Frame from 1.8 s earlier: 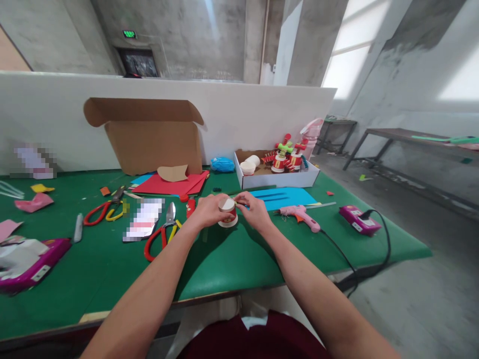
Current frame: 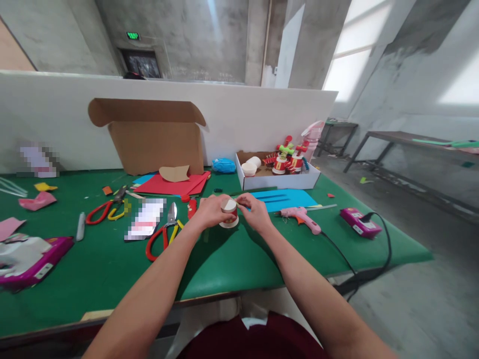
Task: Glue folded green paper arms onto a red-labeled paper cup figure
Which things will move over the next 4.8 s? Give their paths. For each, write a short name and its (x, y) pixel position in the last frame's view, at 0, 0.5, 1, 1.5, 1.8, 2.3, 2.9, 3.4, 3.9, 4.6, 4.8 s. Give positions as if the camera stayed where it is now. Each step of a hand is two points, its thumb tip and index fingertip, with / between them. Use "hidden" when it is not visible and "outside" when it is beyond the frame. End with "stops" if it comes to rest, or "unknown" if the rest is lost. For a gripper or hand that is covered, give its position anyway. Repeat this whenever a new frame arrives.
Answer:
pink hot glue gun: (301, 218) (301, 218) (301, 218) (301, 218) (301, 218) (301, 218) (301, 218) (301, 218) (299, 214) (278, 212) (273, 214)
left hand: (234, 215)/(232, 206) (196, 181)/(199, 184) (226, 206)/(224, 193) (234, 215)/(233, 205) stops
right hand: (238, 206)/(236, 202) (253, 190)/(248, 191) (244, 206)/(241, 199) (241, 208)/(240, 202) (240, 206)/(238, 204) (239, 207)/(236, 204) (237, 205)/(233, 203) (293, 209)/(289, 202) (304, 222)/(305, 224) (273, 216)/(271, 213) (266, 219)/(266, 213)

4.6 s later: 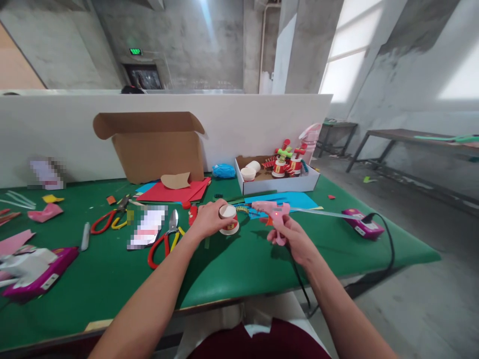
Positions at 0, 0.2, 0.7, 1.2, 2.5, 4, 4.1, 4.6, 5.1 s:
pink hot glue gun: (274, 216) (269, 218) (264, 219) (263, 218) (261, 219) (261, 218) (261, 218) (262, 218) (271, 218)
right hand: (271, 220)/(270, 218) (264, 223)/(265, 217) (261, 227)/(261, 217) (260, 227)/(259, 217) (259, 228)/(257, 219) (258, 227)/(258, 215) (259, 228)/(258, 216) (260, 229)/(258, 218) (263, 225)/(263, 221)

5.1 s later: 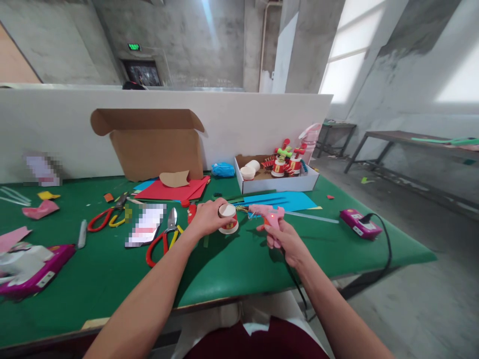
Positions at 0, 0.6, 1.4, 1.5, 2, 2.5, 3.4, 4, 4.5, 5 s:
pink hot glue gun: (270, 217) (270, 215) (299, 217) (298, 219) stops
right hand: (262, 224)/(263, 220) (265, 221)/(265, 224) (299, 219)/(308, 231) (296, 216)/(305, 224) (243, 196)/(242, 194) (239, 210)/(236, 207) stops

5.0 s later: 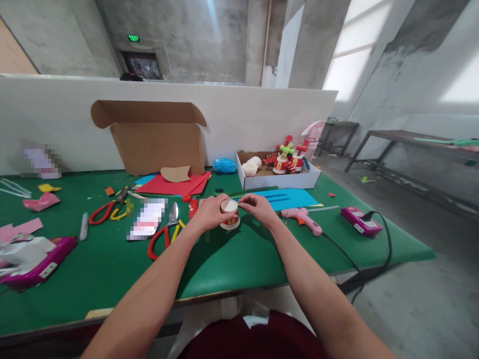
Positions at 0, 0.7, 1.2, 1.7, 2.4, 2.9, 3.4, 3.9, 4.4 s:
left hand: (236, 214)/(231, 205) (235, 214)/(230, 205) (235, 214)/(230, 205) (236, 214)/(230, 205) (236, 215)/(230, 206) (235, 215)/(230, 205) (235, 212)/(230, 195) (202, 185)/(205, 189) (225, 196)/(221, 193)
right hand: (239, 204)/(239, 204) (250, 215)/(245, 204) (241, 206)/(241, 204) (239, 205)/(239, 204) (239, 206)/(238, 204) (239, 206)/(238, 205) (255, 187)/(253, 197) (262, 186)/(259, 193) (254, 187)/(253, 197)

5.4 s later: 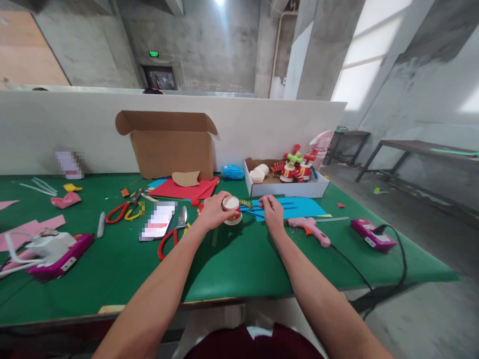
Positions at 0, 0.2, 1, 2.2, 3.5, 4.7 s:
right hand: (264, 197)/(259, 202) (263, 197)/(258, 203) (250, 214)/(250, 219) (262, 209)/(262, 211) (267, 200)/(267, 204) (271, 191)/(275, 202)

